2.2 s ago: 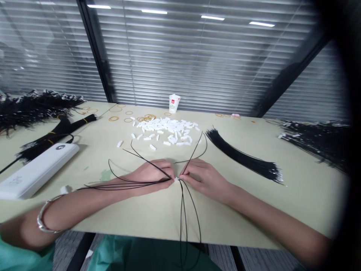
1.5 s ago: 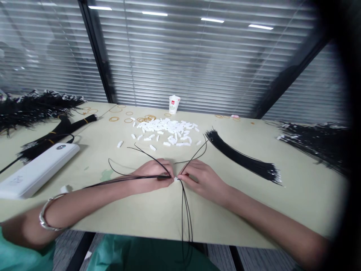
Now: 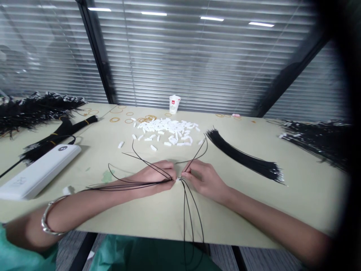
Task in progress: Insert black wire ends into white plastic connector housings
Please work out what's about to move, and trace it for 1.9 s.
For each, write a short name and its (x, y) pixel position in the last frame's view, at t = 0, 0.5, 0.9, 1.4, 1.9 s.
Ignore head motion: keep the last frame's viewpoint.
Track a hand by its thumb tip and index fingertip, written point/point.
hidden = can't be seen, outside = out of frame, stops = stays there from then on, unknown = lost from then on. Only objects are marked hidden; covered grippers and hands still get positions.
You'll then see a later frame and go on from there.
thin black wire: (196, 154) (196, 154) (186, 149) (181, 146) (184, 150)
thin black wire: (200, 157) (200, 157) (200, 157) (200, 157) (214, 154)
right hand: (184, 172)/(186, 177) (183, 174)/(185, 178) (183, 175)/(187, 182) (182, 176)/(174, 166) (191, 159)/(190, 162)

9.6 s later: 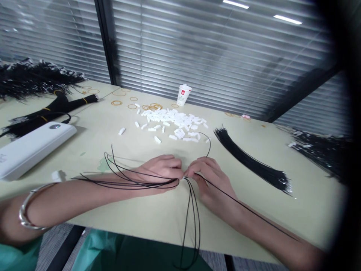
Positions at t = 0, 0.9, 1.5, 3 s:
thin black wire: (245, 207) (239, 192) (240, 206) (258, 213)
right hand: (199, 174)/(191, 178) (194, 171)/(187, 175) (191, 175)/(187, 176) (191, 180)/(192, 185)

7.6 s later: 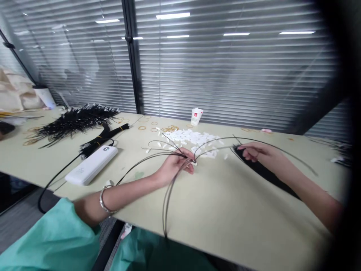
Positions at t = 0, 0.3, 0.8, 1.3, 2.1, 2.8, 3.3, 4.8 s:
white connector with black wires: (192, 161) (181, 156) (178, 160) (188, 177) (183, 191) (189, 187) (190, 180) (201, 183)
left hand: (194, 161)/(193, 158) (184, 157)/(189, 151) (172, 138)/(194, 152) (188, 152)/(197, 180) (190, 161)/(198, 198) (204, 179)/(210, 171) (199, 167)/(207, 164) (207, 189)/(204, 169)
right hand: (250, 148)/(242, 148) (248, 153)/(245, 141) (227, 163)/(217, 159) (179, 186)/(179, 153) (207, 136)/(203, 143) (240, 112)/(238, 124) (272, 124)/(266, 128) (207, 179)/(206, 181)

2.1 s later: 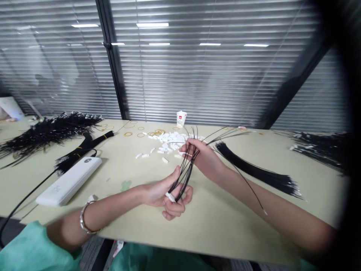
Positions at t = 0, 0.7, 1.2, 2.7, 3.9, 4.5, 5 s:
white connector with black wires: (171, 196) (178, 190) (178, 183) (188, 185) (196, 194) (196, 195) (195, 197)
left hand: (177, 165)/(186, 201) (190, 180)/(196, 172) (185, 169)/(192, 165) (194, 190)/(190, 170) (200, 202)/(193, 189) (200, 204)/(193, 188) (192, 207)/(192, 186)
right hand: (189, 138)/(187, 146) (217, 114)/(217, 125) (244, 123)/(240, 127) (193, 180)/(193, 181) (196, 187)/(201, 188) (195, 189)/(200, 191) (194, 188)/(200, 193)

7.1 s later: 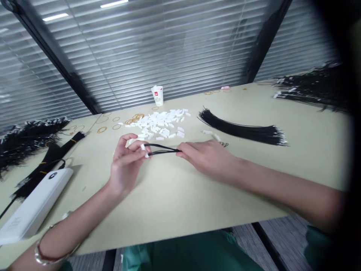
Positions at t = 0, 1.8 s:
left hand: (146, 152)/(139, 138) (122, 143)/(119, 140)

